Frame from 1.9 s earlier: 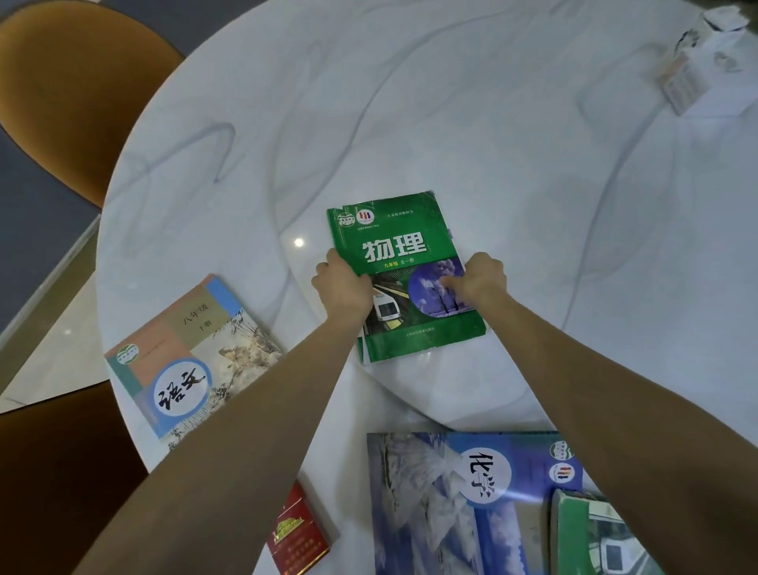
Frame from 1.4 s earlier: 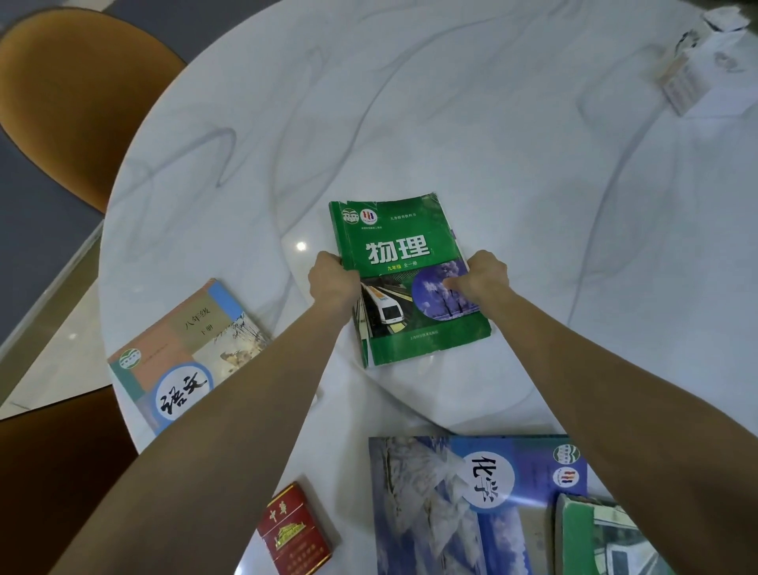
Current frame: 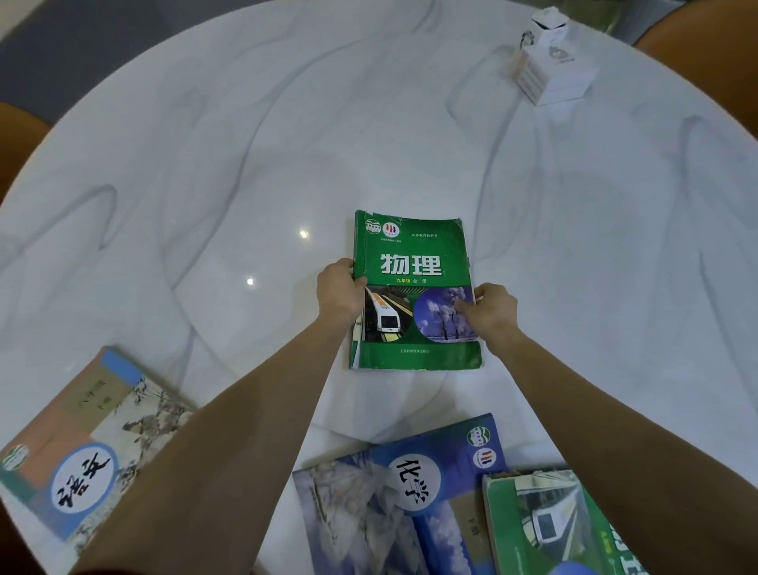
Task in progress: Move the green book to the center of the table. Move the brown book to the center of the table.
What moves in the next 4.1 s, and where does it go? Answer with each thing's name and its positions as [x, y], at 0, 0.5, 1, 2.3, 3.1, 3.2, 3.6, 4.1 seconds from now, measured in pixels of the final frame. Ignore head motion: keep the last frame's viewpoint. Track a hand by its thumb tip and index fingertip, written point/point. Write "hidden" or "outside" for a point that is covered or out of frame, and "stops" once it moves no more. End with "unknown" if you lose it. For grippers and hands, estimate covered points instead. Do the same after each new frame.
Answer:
brown Chinese textbook: [101, 451] [101, 451] [101, 451] [115, 466] [124, 457] [118, 454] [140, 389] [300, 308]
left hand: [359, 279]/[355, 268] [351, 285]/[346, 285] [306, 303]/[303, 293] [64, 502]/[19, 491] [32, 499]/[19, 491] [21, 491]/[8, 481] [47, 405]/[35, 385] [218, 298]/[213, 277]
right hand: [457, 300]/[467, 306] [467, 302]/[475, 309] [391, 292]/[399, 293] [139, 433]/[163, 391] [170, 412]/[179, 391] [170, 410]/[171, 391] [203, 346]/[202, 331] [357, 293]/[363, 278]

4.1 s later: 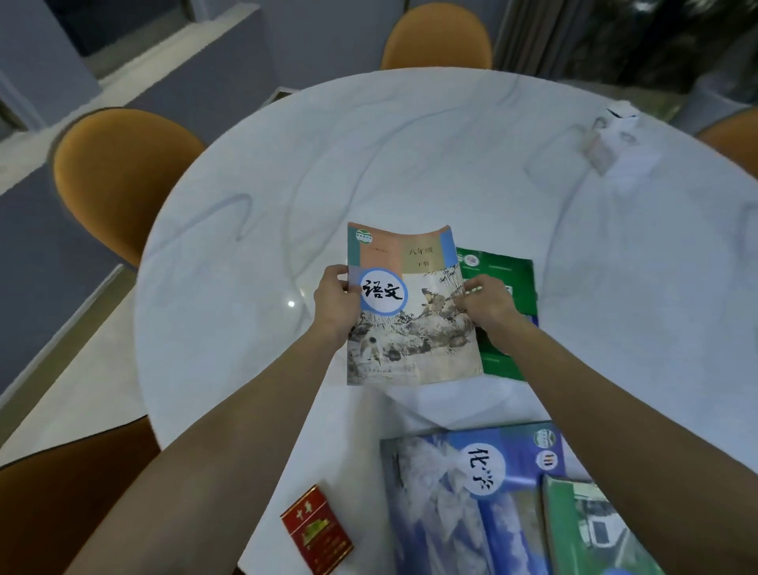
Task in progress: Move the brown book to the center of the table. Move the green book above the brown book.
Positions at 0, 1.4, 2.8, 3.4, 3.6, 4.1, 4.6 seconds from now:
brown Chinese textbook: [410, 305] [487, 315] [469, 298] stops
green physics textbook: [595, 533] [595, 533] [595, 533] [595, 533] [620, 568] [609, 559] [614, 549]
left hand: [351, 286]/[347, 270] [444, 292]/[434, 301] [559, 376]/[550, 363] [639, 509]/[634, 496] [636, 516]/[638, 498] [636, 517]/[633, 486] [635, 516]/[668, 505]
right hand: [456, 301]/[461, 290] [547, 323]/[544, 330] [623, 424]/[625, 422] outside outside outside outside

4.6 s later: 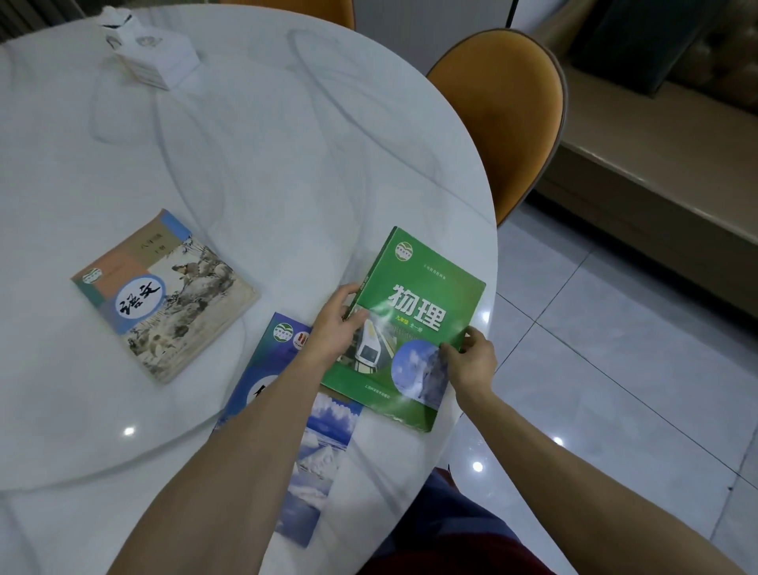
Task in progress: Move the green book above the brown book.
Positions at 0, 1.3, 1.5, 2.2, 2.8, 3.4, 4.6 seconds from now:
green physics textbook: [403, 330] [246, 286] [213, 280] [170, 284] [174, 287] [169, 286] [148, 298]
left hand: [364, 312]/[367, 286] [167, 307]/[168, 300] [132, 309]/[135, 303] [103, 321]/[107, 316] [113, 324]/[121, 329] [117, 327]/[124, 332] [219, 381]/[213, 373]
right hand: [446, 347]/[457, 333] [279, 246]/[274, 228] [241, 237]/[235, 225] [198, 242]/[193, 237] [214, 246]/[210, 248] [210, 245]/[211, 253] [322, 360]/[331, 353]

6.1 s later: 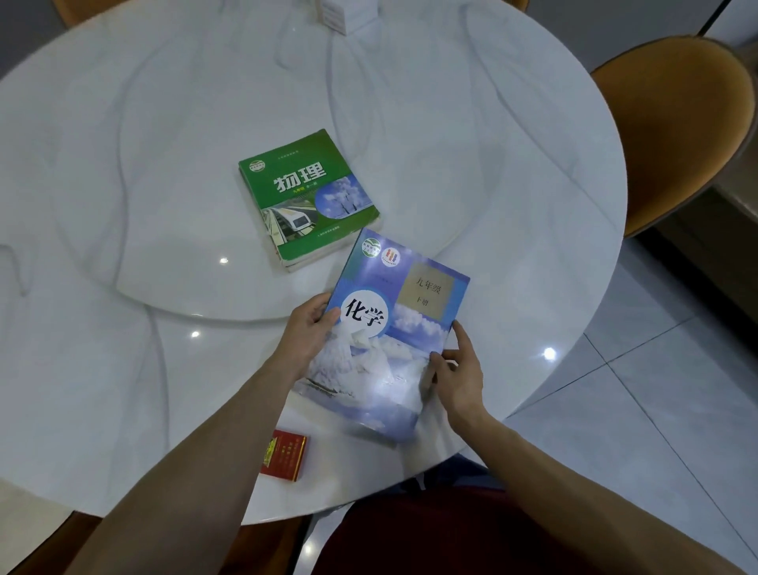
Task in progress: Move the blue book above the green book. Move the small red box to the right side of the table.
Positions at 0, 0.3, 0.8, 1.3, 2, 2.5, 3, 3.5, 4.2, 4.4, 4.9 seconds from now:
blue chemistry textbook: [381, 336] [376, 305] [343, 234] [304, 170] [310, 190] stops
small red box: [282, 454] [282, 454] [282, 454] [282, 454] [282, 454] [282, 454] [282, 454] [282, 454] [282, 454] [282, 454] [278, 435]
left hand: [336, 310]/[343, 293] [325, 292]/[330, 284] [285, 238]/[286, 228] [250, 183]/[243, 180] [267, 201]/[261, 205] [268, 205]/[259, 208] [258, 204]/[253, 212] [249, 219]/[246, 209] [227, 363]/[217, 340] [231, 411]/[207, 389] [307, 459]/[253, 437]
right hand: [437, 348]/[455, 318] [435, 301]/[444, 278] [403, 213]/[397, 200] [350, 138]/[343, 132] [350, 162]/[346, 163] [352, 167]/[351, 177] [346, 161]/[351, 166] [314, 172]/[315, 168] [263, 315]/[263, 305] [257, 370]/[255, 359] [280, 444]/[290, 432]

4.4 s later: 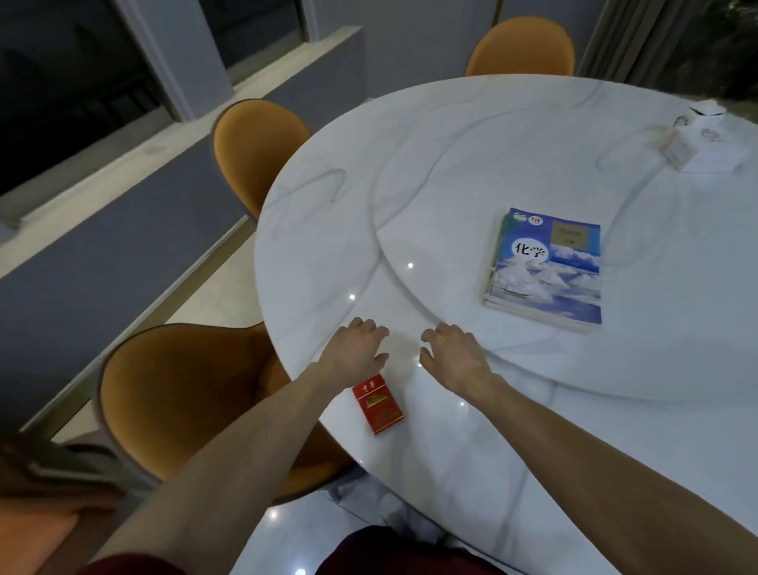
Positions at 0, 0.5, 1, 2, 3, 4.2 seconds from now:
small red box: [377, 402] [381, 401] [385, 393] [607, 344] outside outside
left hand: [386, 354]/[383, 329] [394, 432]/[376, 383] [397, 414]/[378, 371] [633, 371]/[631, 320] outside outside
right hand: [421, 345]/[422, 338] [389, 404]/[396, 405] [398, 399]/[399, 399] [646, 359]/[646, 348] outside outside

